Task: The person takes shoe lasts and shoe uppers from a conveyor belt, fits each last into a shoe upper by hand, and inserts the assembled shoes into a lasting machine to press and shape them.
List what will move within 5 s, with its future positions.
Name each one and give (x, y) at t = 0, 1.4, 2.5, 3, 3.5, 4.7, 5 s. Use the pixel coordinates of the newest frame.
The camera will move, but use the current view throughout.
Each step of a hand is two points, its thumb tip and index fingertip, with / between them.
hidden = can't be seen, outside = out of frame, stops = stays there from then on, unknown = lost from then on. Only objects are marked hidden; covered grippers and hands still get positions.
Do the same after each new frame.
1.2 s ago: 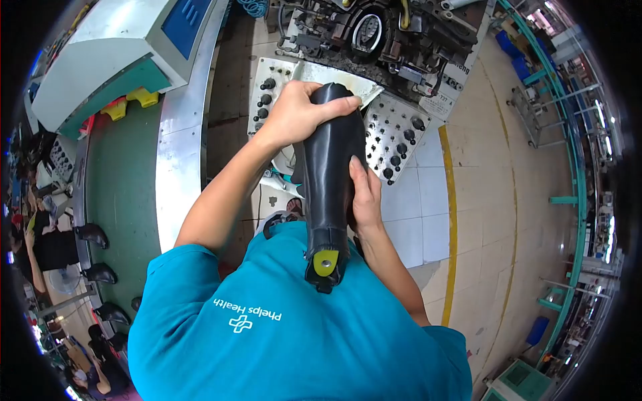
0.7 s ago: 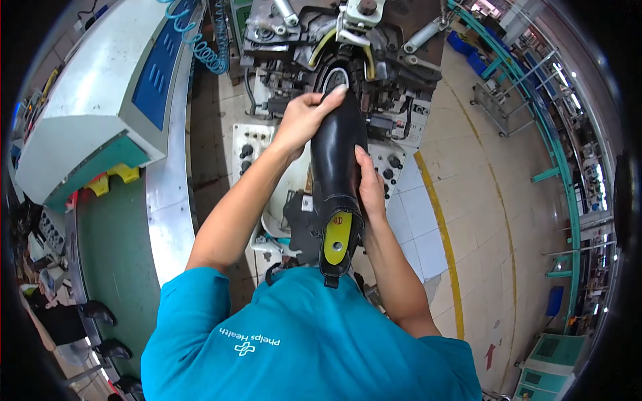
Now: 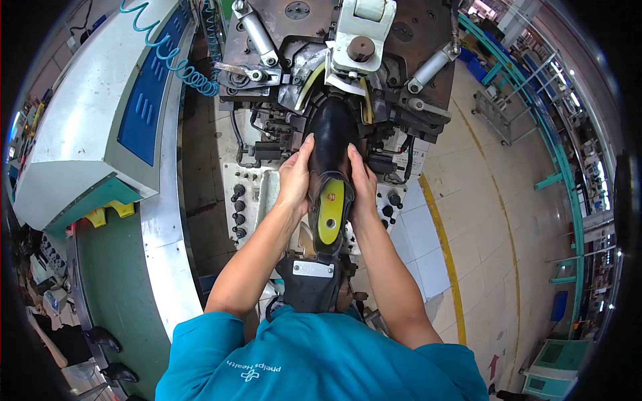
black leather boot on a yellow-green last: (331, 168) (328, 172) (327, 169) (328, 169) (326, 162) (328, 183) (344, 202)
left hand: (310, 136)/(322, 147) (303, 152)/(318, 155) (307, 144)/(320, 157) (306, 141)/(320, 156) (306, 146)/(309, 164) (247, 272)/(259, 268) outside
right hand: (354, 146)/(342, 150) (355, 161)/(343, 161) (354, 156)/(335, 161) (354, 155)/(335, 163) (351, 157)/(336, 162) (354, 206)/(345, 192) (367, 215)/(342, 232)

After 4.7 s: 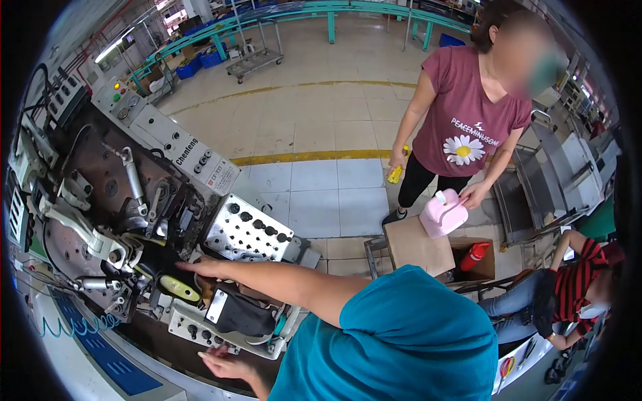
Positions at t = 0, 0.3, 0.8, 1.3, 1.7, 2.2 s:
left hand: (202, 356)/(208, 346) (340, 335)/(338, 321) (462, 318)/(478, 185) (365, 349)/(324, 191) (313, 349)/(289, 259) (260, 368)/(246, 321)
right hand: (176, 265)/(184, 260) (176, 260)/(199, 279) (177, 267)/(195, 277) (180, 255)/(199, 272) (194, 242)/(210, 257) (182, 264)/(196, 274)

